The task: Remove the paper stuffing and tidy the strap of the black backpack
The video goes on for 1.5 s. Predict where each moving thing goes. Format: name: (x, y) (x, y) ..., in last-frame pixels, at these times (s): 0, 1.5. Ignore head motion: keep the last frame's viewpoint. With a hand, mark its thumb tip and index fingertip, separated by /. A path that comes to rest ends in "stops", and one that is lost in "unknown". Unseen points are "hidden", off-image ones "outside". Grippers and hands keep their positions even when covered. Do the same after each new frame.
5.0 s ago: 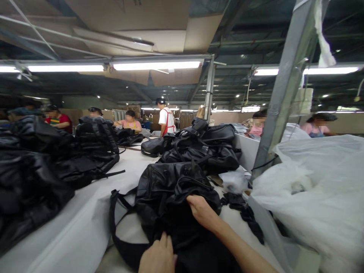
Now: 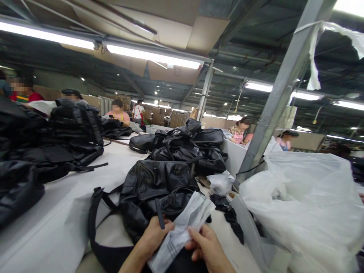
white paper stuffing: (182, 230) (239, 209)
left hand: (173, 227)/(167, 231) (171, 210)/(175, 212)
right hand: (185, 224)/(185, 225) (238, 232)/(241, 224)

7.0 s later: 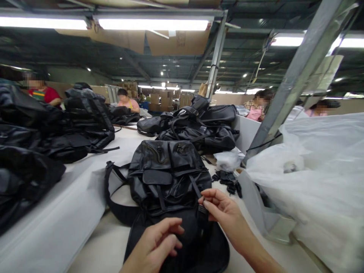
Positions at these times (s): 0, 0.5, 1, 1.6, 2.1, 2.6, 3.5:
black strap buckle: (202, 212) (177, 227) (175, 230) (177, 228) (195, 235) (181, 226) (184, 244)
left hand: (177, 240)/(183, 226) (180, 243)/(179, 236) (179, 242)/(180, 246) (177, 228)/(178, 230) outside/(194, 268) (164, 253)/outside (178, 257)/outside
right hand: (201, 201)/(201, 197) (187, 214)/(182, 208) (182, 241)/(173, 237) (173, 266)/(175, 228) (193, 228)/(192, 230) (176, 223)/(172, 224) (177, 233)/(180, 231)

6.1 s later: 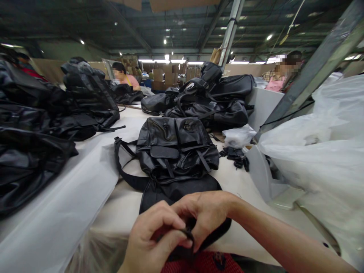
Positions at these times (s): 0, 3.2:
black strap buckle: (188, 231) (183, 202)
left hand: (183, 233)/(184, 237) (186, 216)/(186, 199)
right hand: outside/(179, 240) (187, 213)/(195, 211)

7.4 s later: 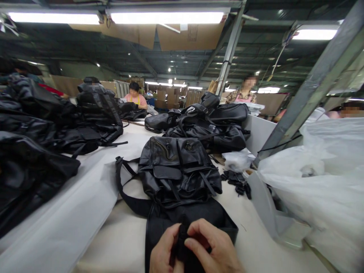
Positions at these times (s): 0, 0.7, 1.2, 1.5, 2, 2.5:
black backpack: (179, 186) (179, 184) (178, 180) (177, 177) (174, 174) (177, 173)
black strap buckle: (183, 235) (188, 225) (186, 206) (186, 196) (185, 181) (182, 183)
right hand: (190, 240)/(190, 243) (199, 220)/(200, 234) unknown

